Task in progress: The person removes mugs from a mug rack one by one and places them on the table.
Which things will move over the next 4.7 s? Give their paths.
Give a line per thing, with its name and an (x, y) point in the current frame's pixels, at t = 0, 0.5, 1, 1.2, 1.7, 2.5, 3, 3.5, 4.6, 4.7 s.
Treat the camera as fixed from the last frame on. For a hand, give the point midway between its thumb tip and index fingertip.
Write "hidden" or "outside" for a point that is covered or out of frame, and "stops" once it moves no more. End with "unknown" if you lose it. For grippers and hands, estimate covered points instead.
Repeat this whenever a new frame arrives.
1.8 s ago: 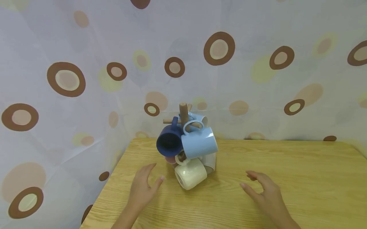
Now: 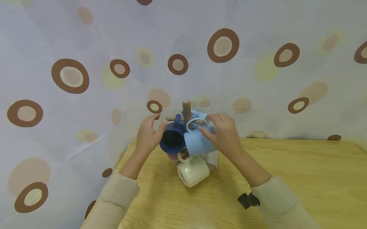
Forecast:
wooden mug rack: (188, 136) (187, 136) (187, 136) (188, 136) (188, 136) (190, 137) (192, 137) (193, 138) (196, 139) (197, 139)
light blue mug: (201, 141) (200, 141) (200, 141) (201, 141) (201, 141) (204, 140) (208, 139) (211, 138) (215, 138) (215, 138)
dark blue mug: (173, 137) (173, 137) (173, 138) (173, 138) (174, 138) (178, 141) (184, 143) (188, 146) (193, 149) (194, 149)
left hand: (169, 119) (177, 116) (177, 117) (178, 117) (178, 117) (180, 119) (183, 123) (186, 126) (192, 129) (192, 128)
right hand: (207, 125) (205, 125) (204, 125) (205, 125) (205, 125) (208, 123) (212, 121) (215, 121) (218, 121) (219, 121)

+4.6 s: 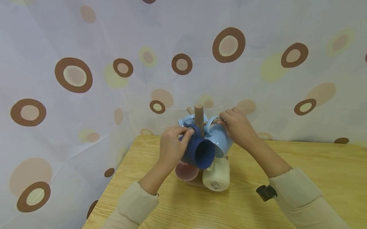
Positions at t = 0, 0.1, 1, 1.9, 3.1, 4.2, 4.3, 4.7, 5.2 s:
wooden mug rack: (200, 141) (201, 141) (212, 139) (214, 140) (216, 139) (225, 138) (226, 137) stops
light blue mug: (219, 139) (220, 140) (228, 145) (228, 146) (233, 144) (245, 137) (246, 136) (247, 133) (247, 133)
dark blue mug: (197, 151) (198, 151) (200, 146) (199, 143) (205, 144) (224, 147) (226, 147) (230, 146) (231, 146)
left hand: (196, 130) (196, 130) (202, 123) (203, 121) (207, 123) (221, 127) (222, 127) (227, 127) (227, 129)
right hand: (222, 122) (223, 122) (233, 127) (234, 127) (238, 127) (250, 120) (249, 119) (251, 116) (251, 116)

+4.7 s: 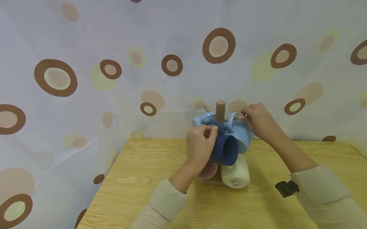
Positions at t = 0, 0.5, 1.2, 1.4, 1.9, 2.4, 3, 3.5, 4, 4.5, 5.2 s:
light blue mug: (239, 134) (239, 134) (241, 133) (241, 133) (241, 134) (241, 133) (243, 133) (247, 129) (257, 130) (264, 140) (263, 156)
left hand: (218, 129) (218, 131) (218, 130) (218, 129) (219, 129) (219, 129) (219, 129) (219, 129) (220, 129) (220, 130) (225, 149)
right hand: (242, 118) (242, 117) (260, 125) (258, 128) (247, 126) (247, 126) (249, 126) (255, 124) (265, 124) (272, 135) (272, 149)

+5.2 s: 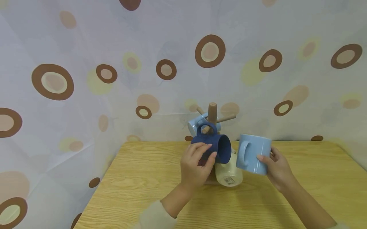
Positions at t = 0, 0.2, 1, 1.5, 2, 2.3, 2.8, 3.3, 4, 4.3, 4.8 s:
light blue mug: (253, 154) (254, 158) (252, 170) (249, 174) (246, 182) (242, 189) (232, 197) (219, 201) (205, 204) (195, 206) (177, 201)
left hand: (216, 147) (225, 156) (244, 170) (245, 172) (243, 180) (241, 188) (231, 202) (215, 204) (200, 214) (189, 217) (174, 209)
right hand: (262, 148) (261, 150) (259, 164) (256, 168) (253, 174) (250, 180) (239, 188) (232, 189) (256, 144) (248, 129) (240, 119)

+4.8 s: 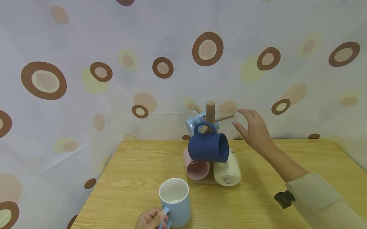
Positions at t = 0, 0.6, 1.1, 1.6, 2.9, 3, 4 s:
light blue mug: (175, 202) (164, 187) (160, 176) (156, 172) (145, 168) stops
left hand: (172, 211) (164, 196) (162, 182) (158, 178) (149, 174) stops
right hand: (238, 118) (230, 119) stops

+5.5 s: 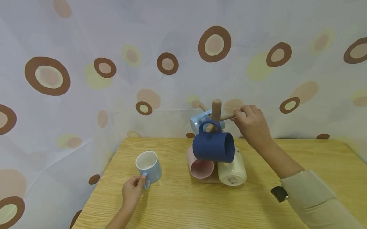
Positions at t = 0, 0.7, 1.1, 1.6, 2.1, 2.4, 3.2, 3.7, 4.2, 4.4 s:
left hand: (151, 175) (147, 173) (165, 163) (191, 153) (214, 149) (217, 148) stops

